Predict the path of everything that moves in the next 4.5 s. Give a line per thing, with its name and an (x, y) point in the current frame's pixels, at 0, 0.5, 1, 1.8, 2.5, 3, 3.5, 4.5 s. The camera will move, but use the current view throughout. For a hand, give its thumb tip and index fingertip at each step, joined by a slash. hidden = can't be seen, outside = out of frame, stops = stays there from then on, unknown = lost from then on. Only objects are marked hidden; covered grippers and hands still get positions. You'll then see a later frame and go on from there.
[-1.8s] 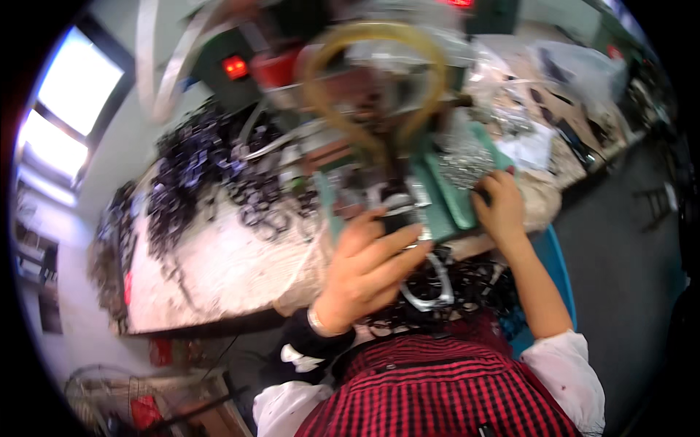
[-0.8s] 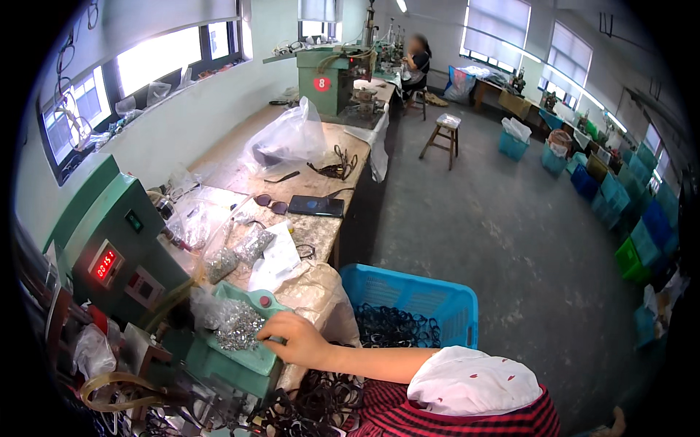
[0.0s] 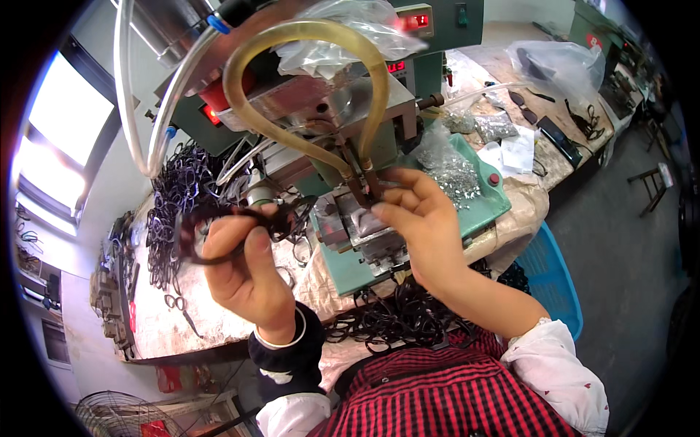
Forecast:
black eyeglass frame: (249, 224) (393, 260) hidden hidden hidden hidden hidden hidden
left hand: (256, 235)/(248, 223) (388, 280)/(402, 262) (296, 274)/(283, 258) (259, 246)/(252, 235) (240, 238)/(238, 224) (222, 231)/(220, 215) (251, 282)/(244, 261) (261, 260)/(261, 249)
right hand: (375, 219)/(381, 177) (482, 188)/(482, 164) (456, 208)/(459, 203) (464, 218)/(465, 210) (353, 209)/(356, 173) (346, 220)/(359, 178) (377, 218)/(392, 173) (388, 208)/(389, 189)

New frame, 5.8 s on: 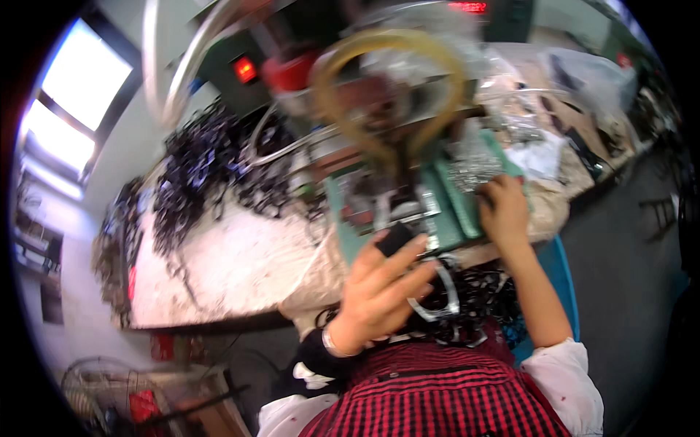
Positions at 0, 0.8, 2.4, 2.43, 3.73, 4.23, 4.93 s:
black eyeglass frame: (420, 258) (447, 252) hidden hidden hidden hidden hidden
black eyeglass frame: hidden (292, 224) (420, 260) (421, 258) (421, 259) hidden hidden
black eyeglass frame: hidden hidden hidden hidden (292, 222) (243, 229) (420, 258)
small black block: (394, 239) hidden (401, 233) (403, 231) (304, 231) (312, 197) (399, 235)
left hand: (426, 283)/(431, 267) (287, 215)/(283, 228) (417, 265)/(432, 254) (418, 268)/(431, 255) (285, 219)/(287, 214) (276, 227)/(283, 211) (414, 270)/(420, 260)
right hand: (485, 198)/(484, 193) (531, 217)/(531, 210) (493, 211)/(496, 203) (492, 209)/(495, 202) (422, 185)/(430, 152) (419, 213)/(431, 162) (493, 210)/(498, 206)

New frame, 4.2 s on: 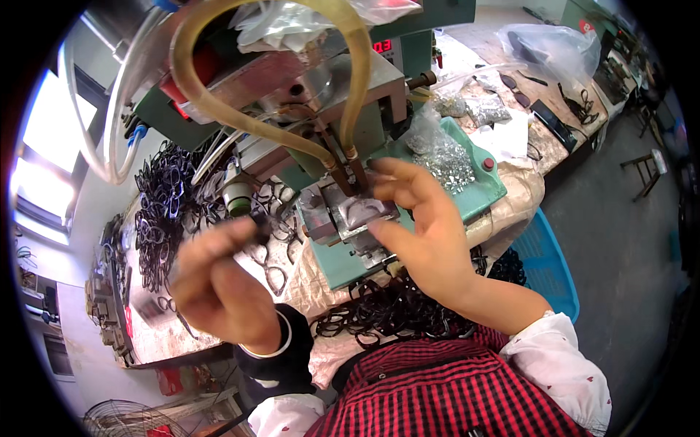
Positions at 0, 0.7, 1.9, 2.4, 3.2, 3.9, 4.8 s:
black eyeglass frame: (202, 268) (386, 263) (387, 261) hidden hidden hidden hidden
black eyeglass frame: hidden (266, 269) (258, 247) (243, 224) (383, 262) hidden (390, 267)
small black block: (258, 227) (359, 245) (257, 246) (259, 223) (365, 242) hidden hidden
left hand: (230, 261)/(234, 245) (382, 275)/(384, 266) (234, 242)/(234, 240) (238, 232)/(235, 216) (380, 280)/(397, 259) (254, 216)/(233, 209) (225, 230)/(219, 217)
right hand: (373, 220)/(379, 166) (459, 198)/(464, 193) (404, 191)/(403, 173) (364, 201)/(370, 157) (493, 164)/(494, 132) (446, 185)/(446, 181) (399, 190)/(398, 162)

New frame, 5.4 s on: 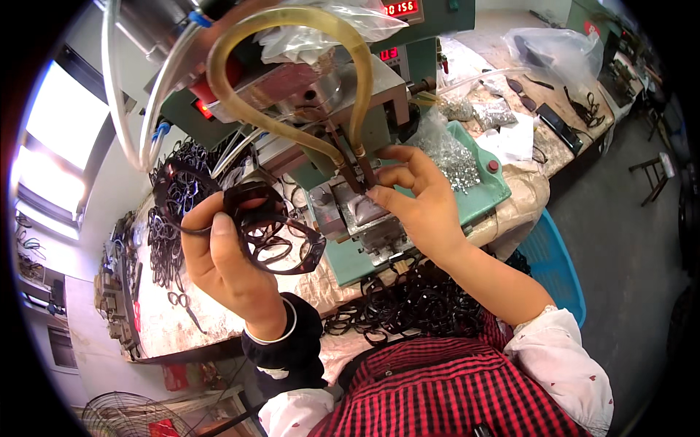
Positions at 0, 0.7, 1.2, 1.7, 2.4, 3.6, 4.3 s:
black eyeglass frame: (224, 202) (383, 257) (391, 255) (395, 259) (395, 259) hidden hidden
black eyeglass frame: (273, 238) (409, 272) (417, 271) (409, 271) (261, 298) (272, 215) (399, 262)
small black block: (252, 201) hidden hidden hidden hidden hidden (401, 252)
left hand: (213, 220)/(225, 190) (360, 240)/(394, 241) (365, 239)/(397, 237) (418, 303)/(414, 286) (263, 298)/(258, 292) (274, 204)/(271, 233) (435, 277)/(408, 285)
right hand: (376, 194)/(383, 158) (480, 194)/(464, 179) (476, 195)/(477, 187) (472, 187)/(471, 182) (471, 207)/(468, 198) (384, 210)/(389, 162) (478, 190)/(473, 180)

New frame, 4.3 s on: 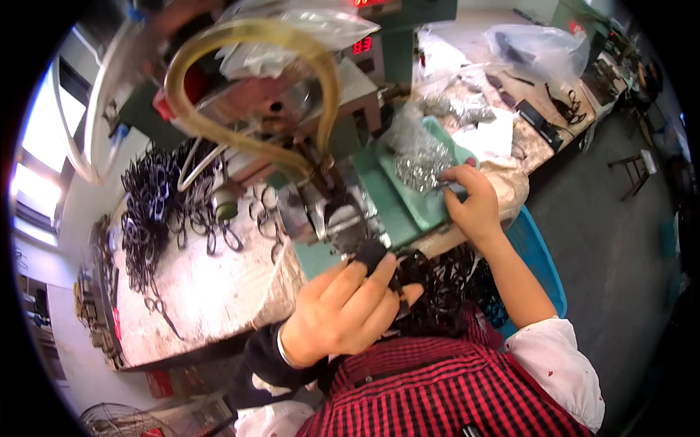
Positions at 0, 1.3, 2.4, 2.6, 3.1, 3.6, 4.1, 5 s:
black eyeglass frame: hidden (232, 239) (202, 241) (342, 272) (365, 261) (369, 258) (369, 258) hidden
black eyeglass frame: hidden hidden hidden hidden hidden hidden (242, 249) (216, 281)
small black block: (370, 256) hidden (234, 237) (318, 249) (346, 234) (170, 327) (231, 259) (283, 251)
left hand: (407, 280)/(378, 291) (235, 237)/(233, 234) (207, 253)/(199, 233) (333, 275)/(340, 269) (363, 268)/(373, 254) (214, 316)/(211, 311) (253, 272)/(250, 264) (209, 285)/(209, 280)
right hand: (451, 184)/(446, 174) (457, 208)/(458, 194) (351, 218)/(350, 158) (393, 202)/(377, 166) (448, 189)/(444, 181) (444, 180)/(443, 172) (472, 191)/(472, 184) (342, 209)/(348, 161)

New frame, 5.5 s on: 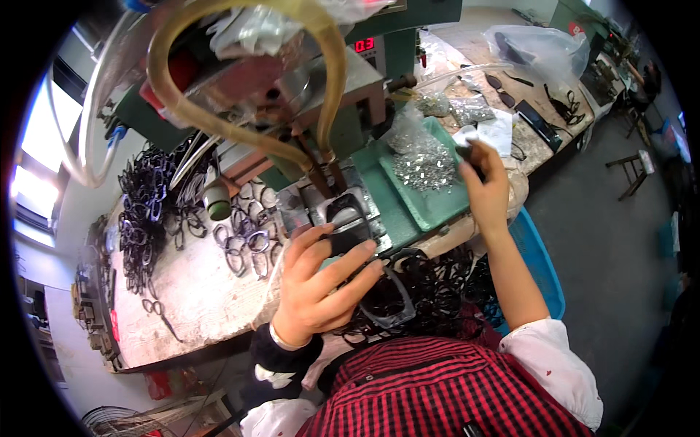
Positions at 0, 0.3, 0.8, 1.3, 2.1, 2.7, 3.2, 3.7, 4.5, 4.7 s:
black eyeglass frame: hidden hidden hidden (200, 243) (212, 215) (366, 261) (359, 265) (359, 265) (359, 265) hidden
black eyeglass frame: hidden hidden hidden hidden hidden hidden hidden (232, 241) (203, 236) (217, 256)
small black block: (348, 240) (343, 241) (176, 233) (189, 229) (242, 214) (348, 236) (168, 306) (185, 277) (239, 208) (251, 223)
left hand: (365, 280)/(375, 263) (367, 286)/(371, 269) (210, 249)/(207, 240) (199, 248)/(203, 246) (221, 237)/(216, 223) (370, 269)/(376, 258) (213, 297)/(202, 293) (236, 258)/(230, 243) (213, 252)/(204, 242) (227, 253)/(223, 248)
right hand: (458, 168)/(465, 146) (454, 193)/(460, 187) (432, 178)/(431, 168) (459, 208)/(458, 198) (348, 202)/(352, 158) (453, 191)/(454, 180) (455, 180)/(453, 172) (485, 200)/(485, 194) (349, 198)/(356, 157) (361, 226)/(357, 168)

